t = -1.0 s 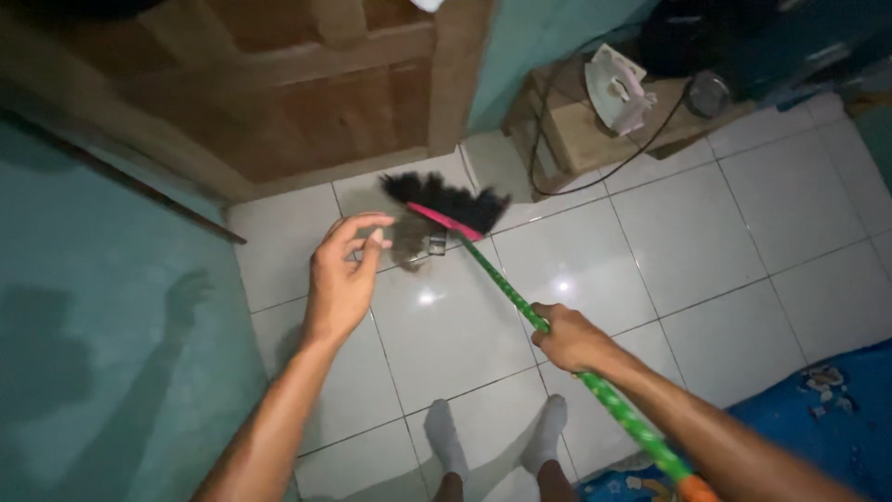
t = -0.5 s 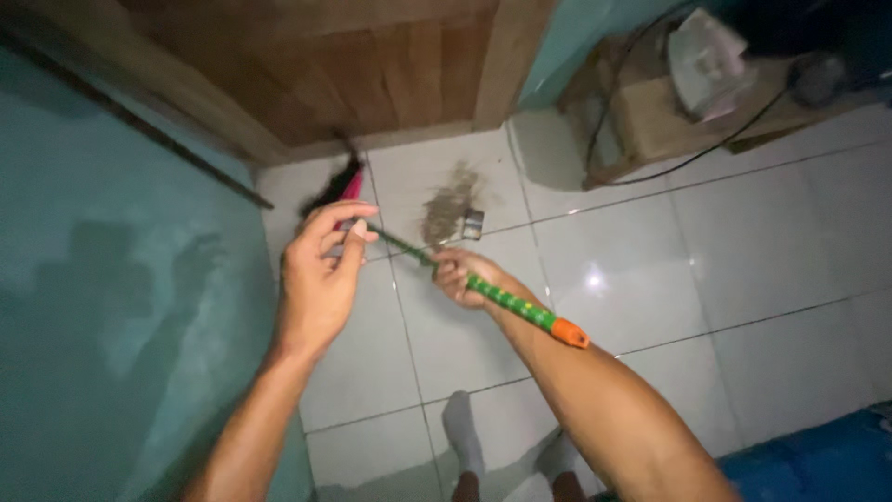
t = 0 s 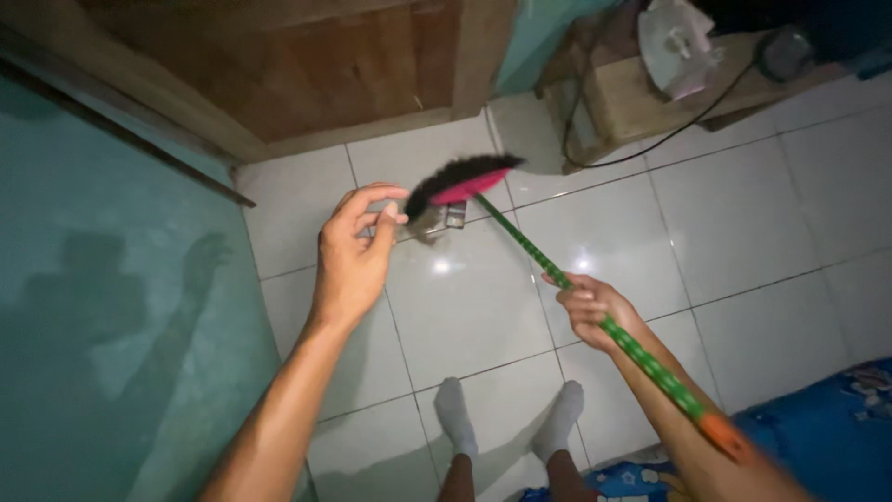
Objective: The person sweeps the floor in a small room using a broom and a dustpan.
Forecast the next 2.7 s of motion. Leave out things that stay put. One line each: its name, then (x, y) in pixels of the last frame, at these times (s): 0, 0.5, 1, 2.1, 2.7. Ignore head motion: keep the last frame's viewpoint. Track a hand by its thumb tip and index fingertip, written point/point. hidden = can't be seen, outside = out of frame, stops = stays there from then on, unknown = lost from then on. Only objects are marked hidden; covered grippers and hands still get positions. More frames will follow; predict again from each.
broom with green handle and black bristles: (537, 255) (498, 257) (486, 225) outside outside
wooden door: (286, 67) (286, 67) (286, 67) (286, 67) outside
left hand: (392, 209)/(403, 197) (395, 237)/(405, 224) (401, 236)/(413, 224) outside outside
right hand: (570, 278)/(552, 279) (513, 279)/(500, 269) (494, 226)/(495, 230) outside outside

